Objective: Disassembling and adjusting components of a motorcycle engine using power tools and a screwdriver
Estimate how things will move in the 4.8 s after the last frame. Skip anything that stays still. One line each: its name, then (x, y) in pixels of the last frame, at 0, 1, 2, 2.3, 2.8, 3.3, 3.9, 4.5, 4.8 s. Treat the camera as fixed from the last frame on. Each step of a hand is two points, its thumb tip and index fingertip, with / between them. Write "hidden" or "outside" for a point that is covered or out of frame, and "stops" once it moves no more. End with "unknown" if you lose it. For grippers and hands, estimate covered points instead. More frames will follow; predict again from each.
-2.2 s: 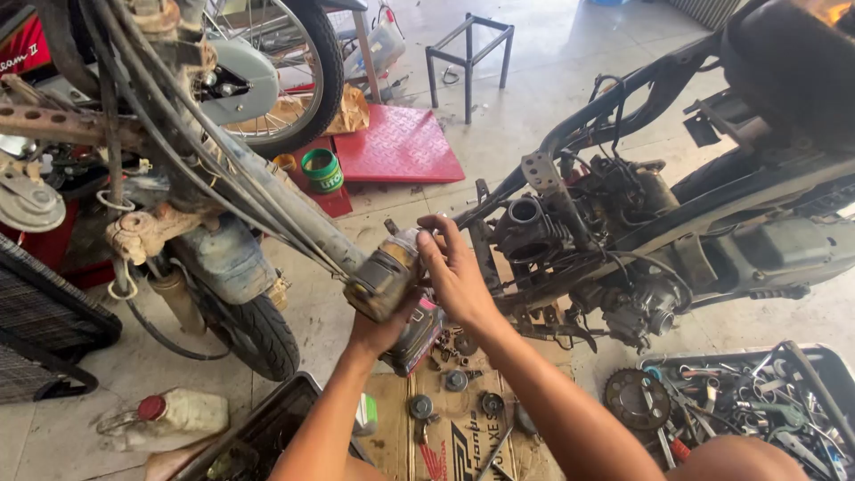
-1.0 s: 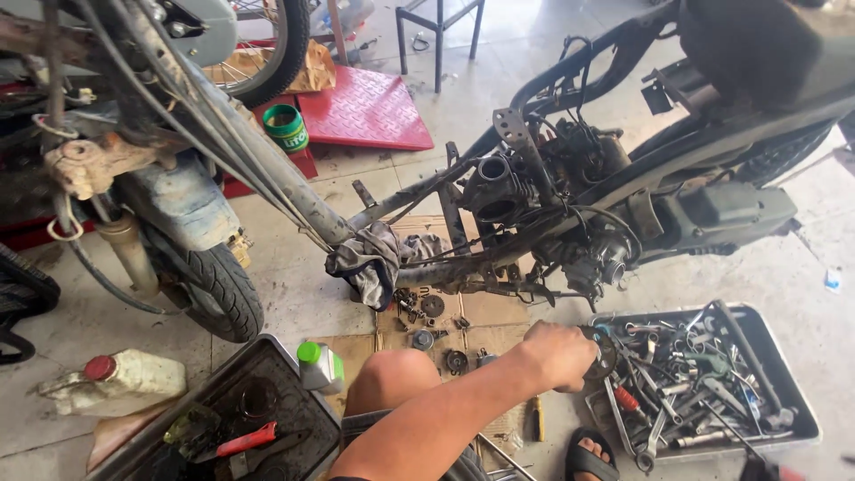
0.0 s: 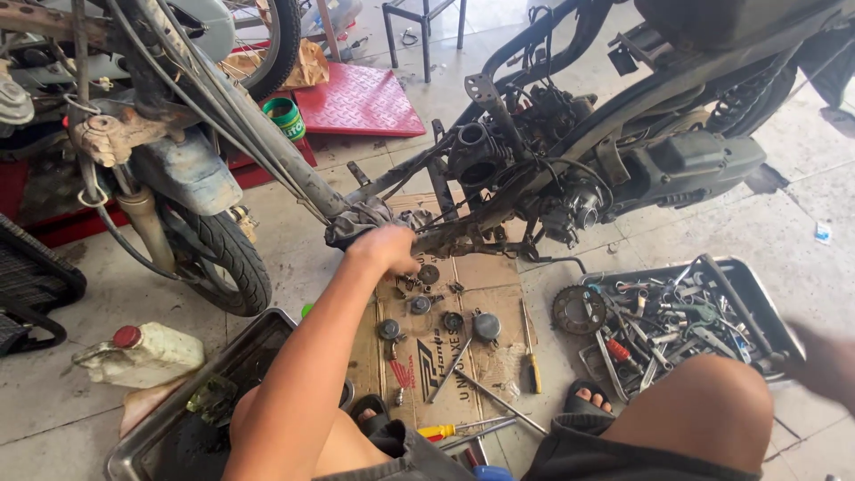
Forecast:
small metal cam sprocket: (427, 274) (427, 274) hidden hidden (418, 254) (417, 226) (421, 216) (418, 197) hidden
left hand: (412, 267)/(404, 254) (400, 233)/(396, 220) (406, 231)/(405, 216) (411, 229)/(409, 213) (414, 230)/(411, 213) (411, 228)/(408, 217) (421, 188)/(410, 206) (414, 196)/(413, 188) (427, 192)/(435, 186)
right hand: (762, 340)/(778, 300) (414, 353)/(417, 355) (417, 306)/(415, 302) (420, 298)/(420, 304) (423, 256)/(419, 243) (427, 231)/(427, 210) (428, 220)/(435, 206) (446, 197)/(449, 186) (438, 187)/(445, 175)

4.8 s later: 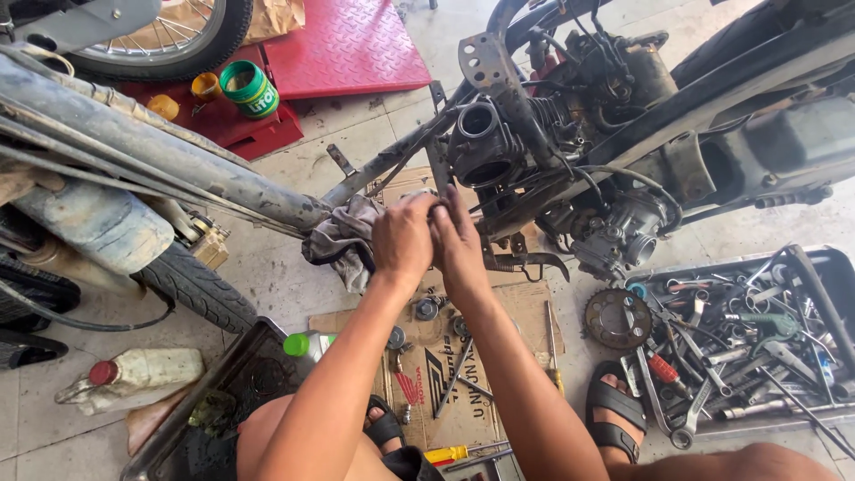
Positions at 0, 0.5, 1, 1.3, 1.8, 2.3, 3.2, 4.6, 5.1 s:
left hand: (428, 217)/(440, 205) (465, 192)/(463, 168) (471, 186)/(448, 140) (463, 189)/(447, 135) (465, 186)/(460, 134) (465, 183)/(461, 131) (464, 188)/(460, 131) (464, 176)/(466, 149) (464, 182)/(461, 144)
right hand: (441, 212)/(455, 186) (471, 215)/(495, 194) (475, 208)/(497, 182) (471, 209)/(493, 184) (474, 209)/(491, 183) (471, 204)/(485, 179) (466, 207)/(487, 186) (472, 217)/(491, 188) (471, 212)/(491, 182)

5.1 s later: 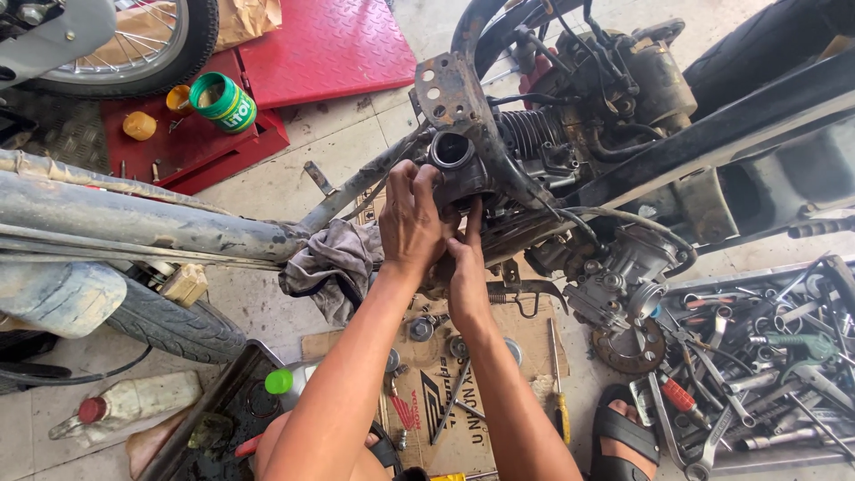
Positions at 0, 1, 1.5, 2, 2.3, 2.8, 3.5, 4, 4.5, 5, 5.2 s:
small metal cam sprocket: hidden (448, 284) (484, 285) (461, 256) (487, 267) (510, 257) (485, 237) hidden hidden hidden hidden
left hand: (445, 207)/(434, 169) (439, 207)/(436, 163) (446, 209)/(435, 151) (457, 203)/(467, 169) (474, 203)/(479, 204) (493, 202)/(493, 198) (488, 201)/(490, 194) (482, 198)/(482, 193) (474, 195)/(472, 194) (466, 194)/(467, 192) (465, 196)/(467, 191)
right hand: (454, 240)/(479, 200) (433, 293)/(462, 251) (473, 279)/(499, 267) (479, 262)/(492, 250) (496, 277)/(510, 262) (507, 267)/(528, 249) (497, 238)/(496, 222) (487, 232)/(487, 229) (478, 219)/(485, 215) (476, 221)/(481, 212) (475, 228)/(478, 203)

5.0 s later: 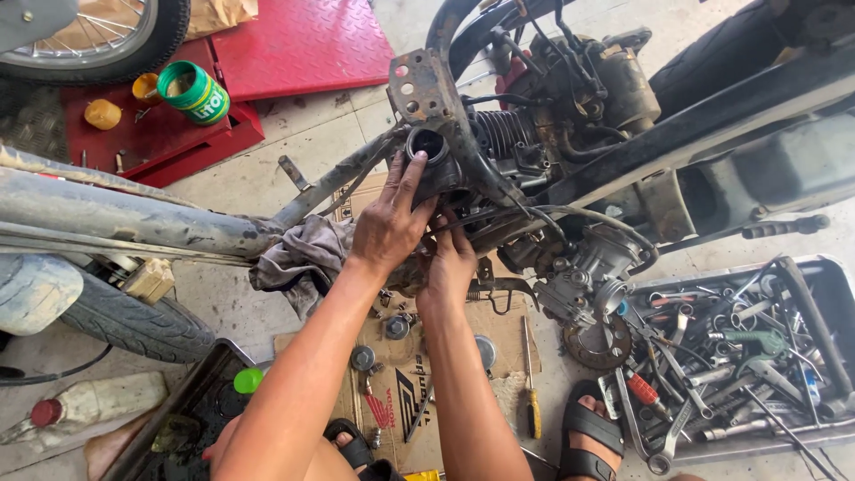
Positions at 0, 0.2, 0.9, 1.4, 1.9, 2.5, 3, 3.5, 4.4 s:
left hand: (432, 191)/(433, 189) (430, 193)/(433, 187) (422, 196)/(425, 188) (422, 198)/(426, 191) (421, 200)/(421, 194) (412, 225)/(413, 205) (416, 231)/(410, 210) (419, 217)/(411, 207) (366, 218)/(375, 183)
right hand: (443, 219)/(448, 210) (440, 225)/(445, 201) (433, 220)/(444, 203) (432, 215)/(441, 205) (427, 216)/(442, 205) stops

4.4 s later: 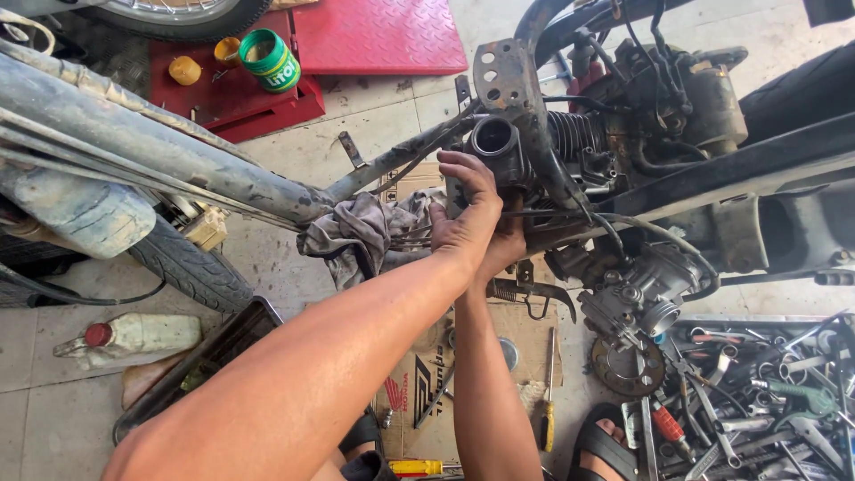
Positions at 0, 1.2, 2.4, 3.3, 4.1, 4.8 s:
left hand: (428, 198)/(448, 163) (446, 200)/(445, 193) (425, 198)/(438, 173) (488, 205)/(441, 179) (487, 203)/(441, 179) (486, 207)/(447, 188)
right hand: (480, 205)/(502, 195) (477, 215)/(499, 192) (498, 210)/(512, 194) (523, 189)/(514, 196) (487, 195)/(513, 190) (492, 194)/(511, 193)

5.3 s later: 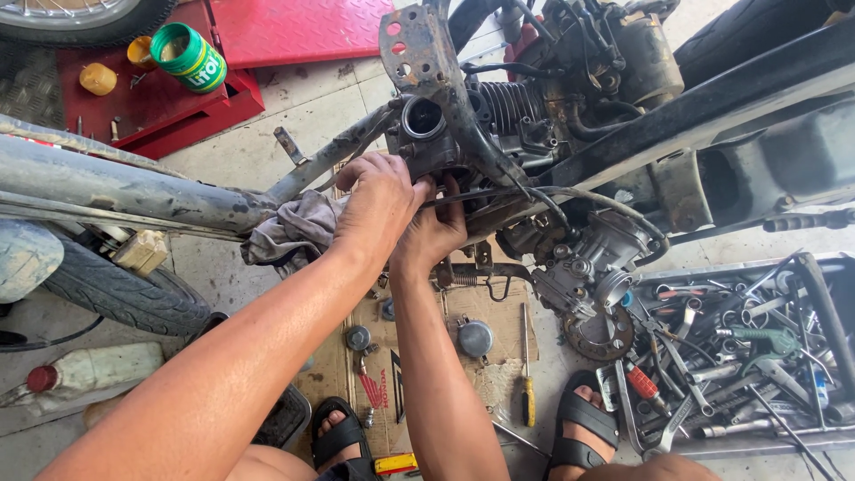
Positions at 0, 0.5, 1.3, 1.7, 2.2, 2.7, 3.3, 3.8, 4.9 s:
long screwdriver with yellow and black handle: (528, 369) (528, 369) (528, 369) (528, 369) (528, 369) (480, 402) (429, 300) (427, 270) (436, 257)
left hand: (424, 193)/(384, 176) (421, 183)/(389, 159) (372, 187)/(345, 127) (424, 180)/(377, 124) (436, 174)/(382, 119) (430, 181)/(375, 124) (437, 178)/(375, 132) (439, 178)/(386, 136) (426, 172)/(376, 129)
right hand: (426, 177)/(446, 173) (426, 180)/(443, 173) (425, 199)/(431, 171) (419, 223)/(425, 181) (500, 377)/(515, 377) (485, 431)/(486, 426) (440, 366)/(445, 309) (428, 322)/(429, 268) (430, 297)/(445, 269)

